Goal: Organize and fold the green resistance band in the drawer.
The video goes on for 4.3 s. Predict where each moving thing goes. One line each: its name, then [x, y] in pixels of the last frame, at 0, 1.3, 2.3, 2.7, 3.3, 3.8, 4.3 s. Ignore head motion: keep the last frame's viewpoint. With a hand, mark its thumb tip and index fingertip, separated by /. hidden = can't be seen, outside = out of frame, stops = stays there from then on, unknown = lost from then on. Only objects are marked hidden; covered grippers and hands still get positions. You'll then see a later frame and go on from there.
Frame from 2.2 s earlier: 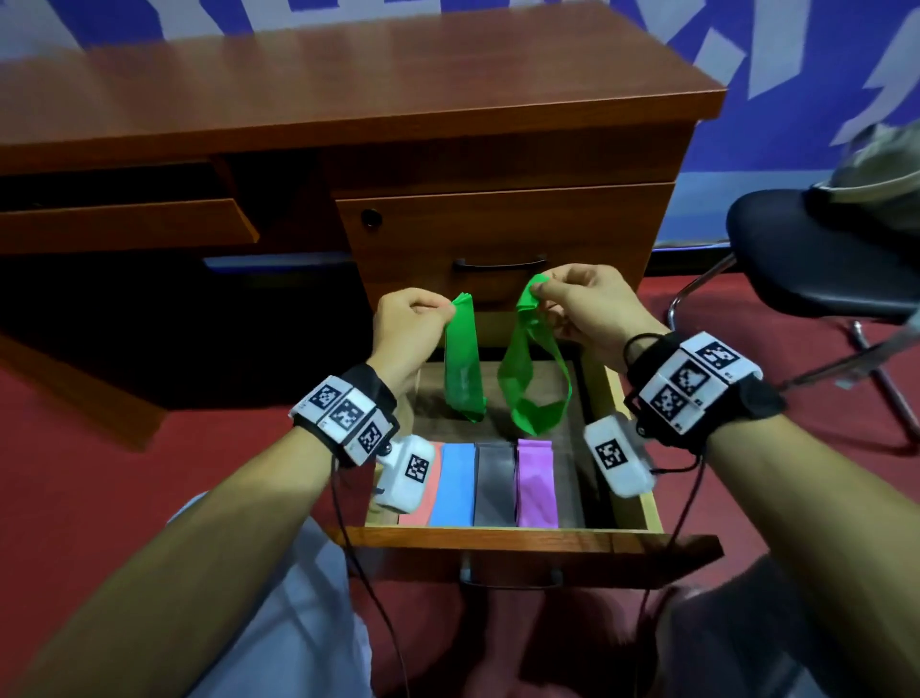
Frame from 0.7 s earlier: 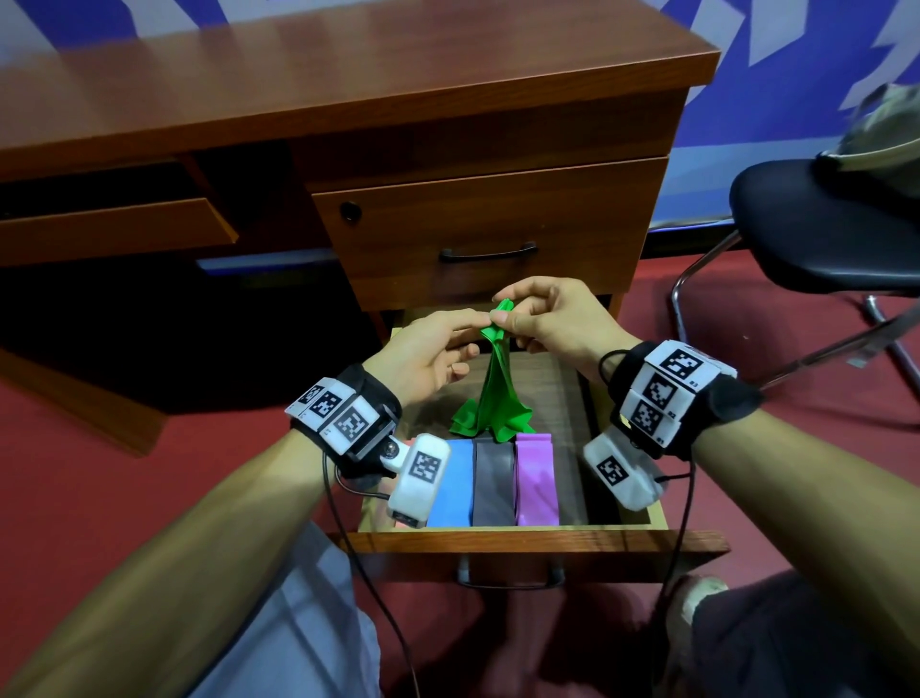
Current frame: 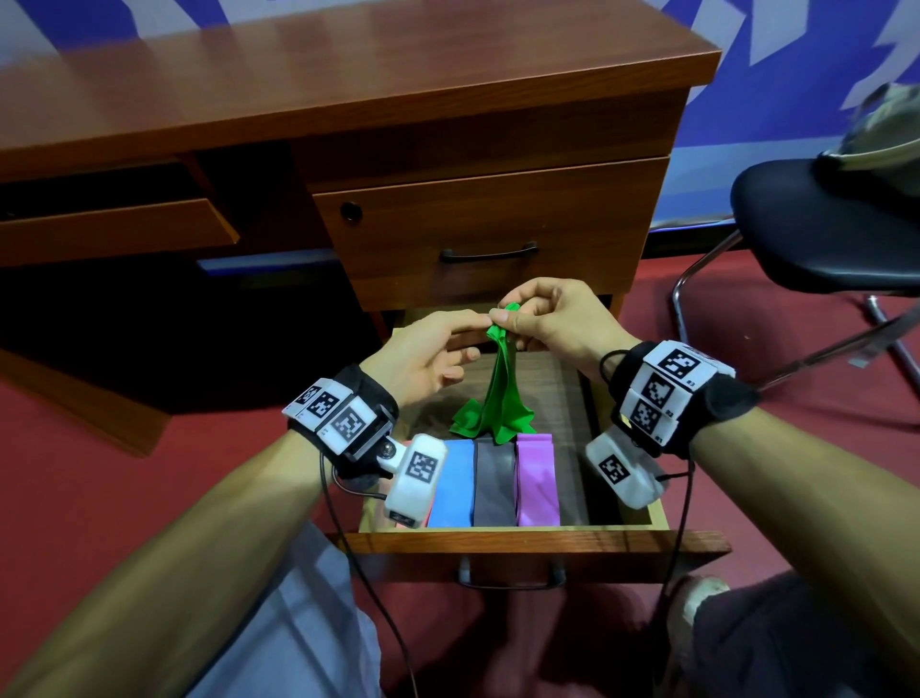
green resistance band: [500, 383] [484, 335] [519, 302] [517, 297] [534, 284] [541, 323] [492, 400]
left hand: [490, 323]/[491, 319] [511, 317]/[510, 311] [490, 323]/[479, 388] [445, 373]/[465, 376] [444, 357]/[450, 352] [440, 343]/[444, 335] [479, 374]/[476, 356]
right hand: [494, 315]/[504, 311] [492, 226]/[499, 213] [581, 167]/[587, 160] [606, 162]/[616, 158] [645, 159]/[658, 158] [612, 207]/[614, 199] [483, 352]/[480, 344]

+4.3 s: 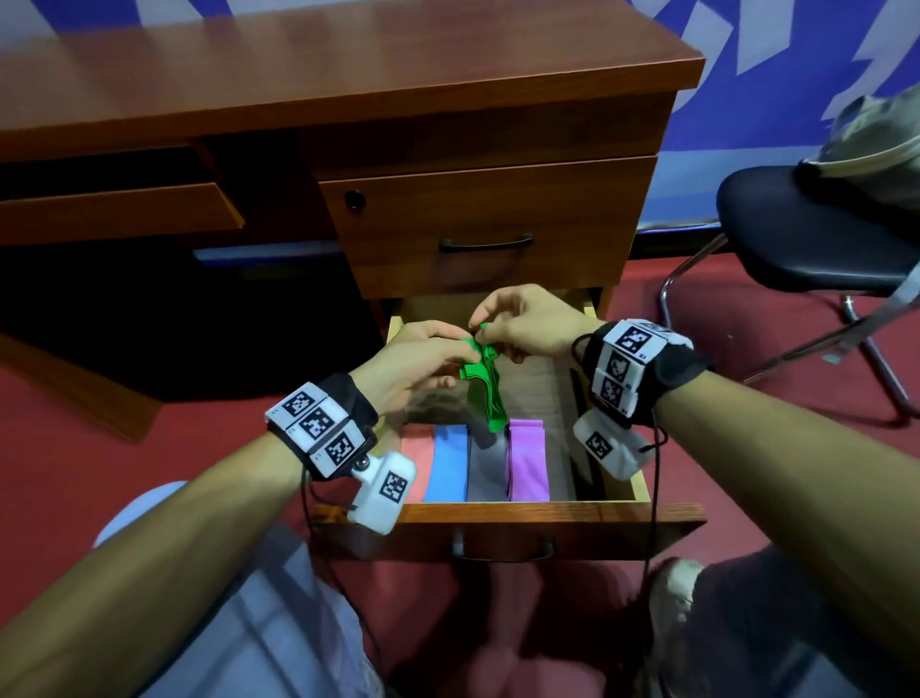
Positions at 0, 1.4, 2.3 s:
left hand: [476, 358]/[473, 342] [469, 350]/[477, 343] [424, 299]/[449, 352]
right hand: [480, 337]/[477, 329] [466, 335]/[465, 330] [470, 370]/[472, 345]

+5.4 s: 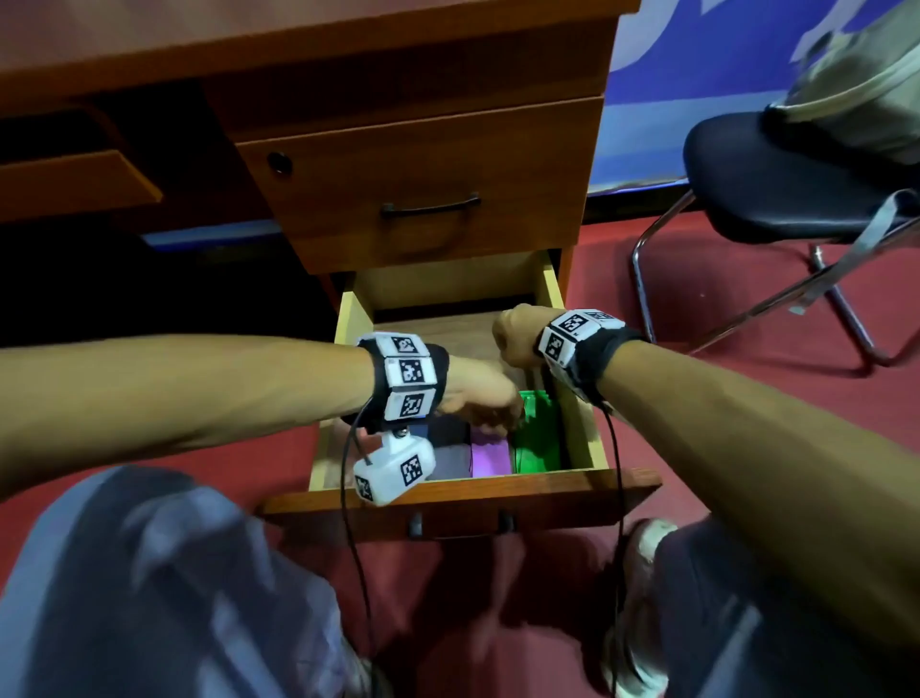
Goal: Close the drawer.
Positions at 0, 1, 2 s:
wooden drawer with black handle: [460, 439] [453, 407] [443, 300]
left hand: [497, 415]/[505, 418] [384, 475]/[387, 423] [390, 299]/[368, 180]
right hand: [516, 354]/[513, 350] [538, 476]/[504, 397] [522, 286]/[473, 190]

